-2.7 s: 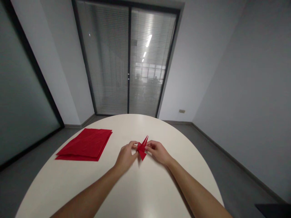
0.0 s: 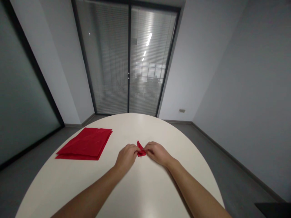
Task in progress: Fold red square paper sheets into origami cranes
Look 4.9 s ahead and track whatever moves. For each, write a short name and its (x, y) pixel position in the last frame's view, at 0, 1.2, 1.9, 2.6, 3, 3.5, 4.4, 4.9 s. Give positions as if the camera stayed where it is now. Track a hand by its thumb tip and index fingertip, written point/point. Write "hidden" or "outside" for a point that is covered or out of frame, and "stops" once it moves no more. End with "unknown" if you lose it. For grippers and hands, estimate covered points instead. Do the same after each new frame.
red origami crane: (141, 151) (142, 151) (142, 155) (142, 147) (142, 145) stops
left hand: (136, 152)/(142, 153) (138, 148)/(140, 145) (140, 148)/(142, 147) (137, 149)/(137, 143) (139, 148)/(138, 141) (137, 147)/(138, 146) stops
right hand: (147, 152)/(141, 153) (144, 150)/(144, 139) (143, 146)/(143, 146) (149, 140)/(150, 142) (147, 143)/(148, 144) (148, 142)/(148, 141) (147, 140)/(147, 139) (147, 142)/(146, 138)

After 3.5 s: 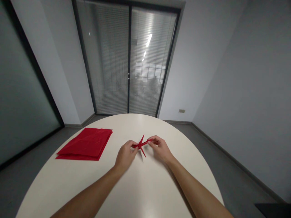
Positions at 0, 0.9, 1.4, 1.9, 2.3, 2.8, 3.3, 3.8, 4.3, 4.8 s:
right hand: (148, 142)/(148, 141) (147, 140)/(147, 139) (147, 142)/(146, 138) (148, 143)/(147, 142) (148, 143)/(148, 144) (148, 143)/(147, 141) (142, 150)/(144, 137) (144, 147)/(145, 138) (151, 140)/(150, 133) (150, 143)/(149, 140)

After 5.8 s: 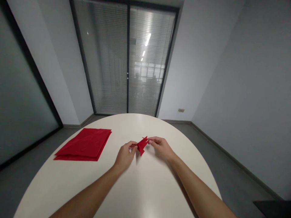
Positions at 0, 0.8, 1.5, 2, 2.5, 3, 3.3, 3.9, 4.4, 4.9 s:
red origami crane: (142, 145) (143, 149) (143, 156) (141, 156) stops
right hand: (149, 141)/(147, 141) (148, 142)/(146, 143) (145, 145)/(143, 145) (145, 146)/(144, 145) (144, 148)/(143, 143) (144, 147)/(143, 142) (144, 148)/(143, 143) (145, 148)/(143, 143) (144, 150)/(142, 145) (144, 149)/(143, 140)

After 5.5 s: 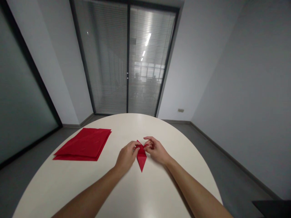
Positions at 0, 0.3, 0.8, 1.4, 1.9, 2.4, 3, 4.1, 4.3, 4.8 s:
left hand: (138, 148)/(141, 146) (138, 148)/(140, 146) (138, 148)/(140, 148) (138, 148)/(140, 149) (140, 149)/(140, 148) (140, 149)/(139, 148) (139, 149)/(141, 147) (138, 150)/(140, 149) (139, 150)/(141, 150) (138, 149)/(140, 152)
right hand: (144, 149)/(144, 140) (144, 150)/(144, 139) (145, 150)/(145, 138) (145, 150)/(145, 137) (146, 150)/(146, 137) (146, 150)/(146, 136) (145, 150)/(144, 139) (142, 155)/(141, 148) (143, 155)/(141, 150) (147, 153)/(143, 148)

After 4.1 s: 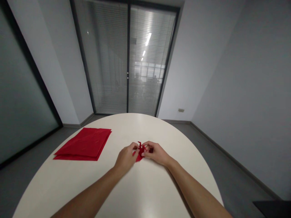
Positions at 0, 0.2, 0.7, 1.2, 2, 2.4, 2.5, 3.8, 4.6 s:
red origami crane: (140, 153) (140, 153) (141, 155) (140, 150) (142, 152) (141, 153) (141, 152) (140, 150) (141, 144)
left hand: (138, 150)/(139, 149) (138, 150)/(141, 150) (138, 149)/(140, 152) (140, 151)/(142, 148) (137, 153)/(138, 146) (137, 149)/(138, 146) (138, 149)/(138, 146) (135, 141)/(139, 142) (139, 144)/(134, 138)
right hand: (142, 155)/(141, 148) (143, 155)/(141, 150) (147, 154)/(143, 148) (145, 153)/(143, 149) (148, 150)/(145, 144) (144, 150)/(144, 146) (144, 150)/(144, 147) (143, 150)/(145, 150) (144, 146)/(145, 145)

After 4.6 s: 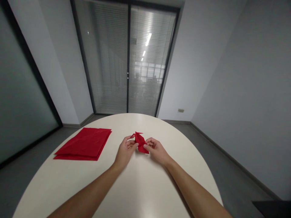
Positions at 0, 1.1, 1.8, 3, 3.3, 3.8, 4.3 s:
left hand: (139, 143)/(134, 137) (140, 149)/(140, 143) (138, 146)/(139, 141) (136, 145)/(136, 143) stops

